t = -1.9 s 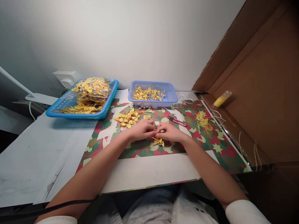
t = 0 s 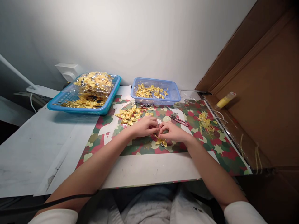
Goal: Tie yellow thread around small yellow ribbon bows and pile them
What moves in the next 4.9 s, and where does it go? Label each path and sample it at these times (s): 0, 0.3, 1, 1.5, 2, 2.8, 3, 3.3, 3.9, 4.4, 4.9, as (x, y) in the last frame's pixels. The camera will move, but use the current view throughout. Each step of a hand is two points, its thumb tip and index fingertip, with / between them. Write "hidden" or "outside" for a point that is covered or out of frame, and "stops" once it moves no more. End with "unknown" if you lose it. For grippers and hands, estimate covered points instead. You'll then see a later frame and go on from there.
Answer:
small yellow ribbon bow: (162, 142) (162, 142) (162, 143) (162, 142) (162, 144) (162, 145) (162, 144) (163, 143) (162, 123) (158, 122) (153, 120)
left hand: (160, 129)/(155, 134) (159, 128)/(154, 132) (161, 137)/(157, 136) (161, 133)/(154, 137) (161, 133)/(155, 137) (160, 133)/(155, 136) (158, 131)/(152, 135) (158, 130)/(152, 134) (153, 121)/(152, 122) (159, 122)/(153, 119) (152, 120)/(153, 114)
right hand: (159, 136)/(159, 140) (160, 138)/(160, 141) (158, 138)/(160, 140) (158, 137)/(159, 139) (162, 140)/(161, 143) (163, 140)/(163, 144) (162, 140)/(162, 143) (163, 139)/(164, 142) (162, 123)/(162, 124) (159, 122)/(157, 121) (176, 114)/(177, 116)

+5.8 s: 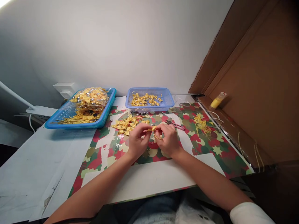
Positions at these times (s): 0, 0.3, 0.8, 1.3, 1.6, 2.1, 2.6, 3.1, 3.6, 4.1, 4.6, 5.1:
pink thread snips: (176, 125) (176, 125) (176, 125) (176, 125) (176, 125) (176, 125) (176, 125) (176, 125) (176, 125) (173, 122) (172, 122) (158, 131)
left hand: (151, 130)/(152, 129) (152, 131)/(152, 130) (154, 131)/(153, 133) (154, 131)/(151, 137) (152, 131)/(150, 137) (150, 130)/(147, 139) (154, 132)/(149, 138) (153, 133)/(150, 138) (156, 133)/(153, 140) (153, 131)/(149, 138) stops
right hand: (156, 130)/(155, 133) (157, 130)/(156, 133) (157, 130)/(157, 133) (155, 132)/(157, 135) (155, 131)/(157, 135) (154, 130)/(160, 137) (157, 132)/(158, 137) (156, 132)/(158, 137) (159, 132)/(160, 138) (167, 122)/(170, 126) (172, 124)/(175, 126) (162, 129)/(163, 135)

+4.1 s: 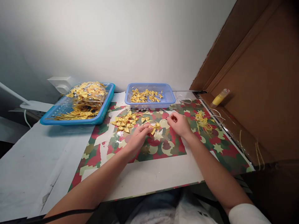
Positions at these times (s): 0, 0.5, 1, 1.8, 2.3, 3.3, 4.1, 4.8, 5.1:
pink thread snips: (174, 119) (172, 119) (159, 128) (160, 127) (160, 127) (162, 127) (164, 126) (167, 131) (167, 119)
right hand: (167, 119)/(170, 123) (173, 121)/(175, 123) (162, 127)/(163, 132) (162, 126)/(165, 130) (162, 126)/(166, 133) (162, 126)/(167, 133) (157, 128)/(161, 132) (158, 130)/(161, 137) (170, 116)/(165, 122)

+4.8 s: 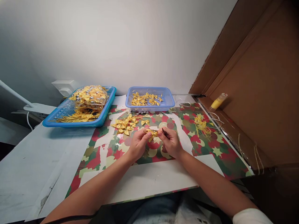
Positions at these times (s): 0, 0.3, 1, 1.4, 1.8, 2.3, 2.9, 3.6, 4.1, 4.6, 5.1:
pink thread snips: (166, 134) (167, 122) (168, 130) (169, 129) (168, 127) (162, 131) (161, 131) (161, 131) (165, 126) (162, 130) (162, 130)
left hand: (151, 132)/(151, 140) (149, 131)/(150, 137) (155, 138)/(156, 133) (157, 139)/(155, 132) (155, 136)/(156, 138) (153, 135)/(155, 139) (154, 136)/(155, 140) (154, 136)/(154, 140) (154, 133)/(148, 134) (154, 133)/(155, 127) (156, 135)/(156, 127)
right hand: (158, 132)/(160, 140) (170, 119)/(165, 125) (159, 129)/(159, 133) (160, 128)/(159, 132) (165, 130)/(161, 128) (163, 128)/(166, 137) (162, 128)/(168, 138) (162, 128)/(168, 138) (166, 125)/(167, 133) (159, 134)/(161, 132) (160, 133)/(162, 131)

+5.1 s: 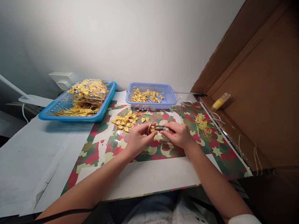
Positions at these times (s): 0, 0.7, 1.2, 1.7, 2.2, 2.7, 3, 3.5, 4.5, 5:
small yellow ribbon bow: (153, 128) (153, 128) (154, 126) (153, 129) (155, 130) (159, 129) (160, 130) (157, 133) (165, 98) (165, 98)
pink thread snips: (163, 128) (164, 127) (172, 124) (175, 125) (178, 127) (183, 129) stops
left hand: (157, 132)/(157, 125) (157, 132)/(156, 127) (155, 131)/(147, 131) (157, 131)/(146, 132) (157, 132)/(146, 135) (157, 134)/(154, 135) (158, 135)/(154, 135) (154, 135)/(154, 138) (149, 120)/(149, 121) (141, 130)/(141, 132)
right hand: (161, 131)/(162, 129) (161, 130)/(163, 130) (168, 124)/(171, 124) (160, 130)/(154, 126) (162, 128)/(157, 129) (162, 127)/(162, 129) (165, 126)/(164, 128) (156, 131)/(157, 131) (164, 126)/(163, 128) (147, 129)/(148, 129)

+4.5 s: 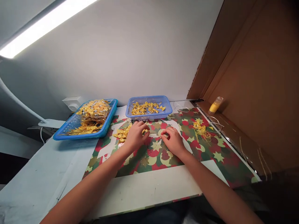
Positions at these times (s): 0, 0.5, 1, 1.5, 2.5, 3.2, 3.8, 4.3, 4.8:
left hand: (148, 131)/(148, 132) (141, 141)/(141, 143) (147, 142)/(146, 151) (148, 142)/(146, 152) (151, 146)/(150, 149) (149, 143)/(148, 149) (147, 143)/(144, 151) stops
right hand: (162, 135)/(162, 137) (147, 140)/(148, 140) (149, 137)/(150, 140) (150, 140)/(150, 142) (151, 142)/(150, 145) (149, 144)/(151, 147) (149, 142)/(151, 145) (150, 144)/(152, 145) (147, 147)/(150, 146)

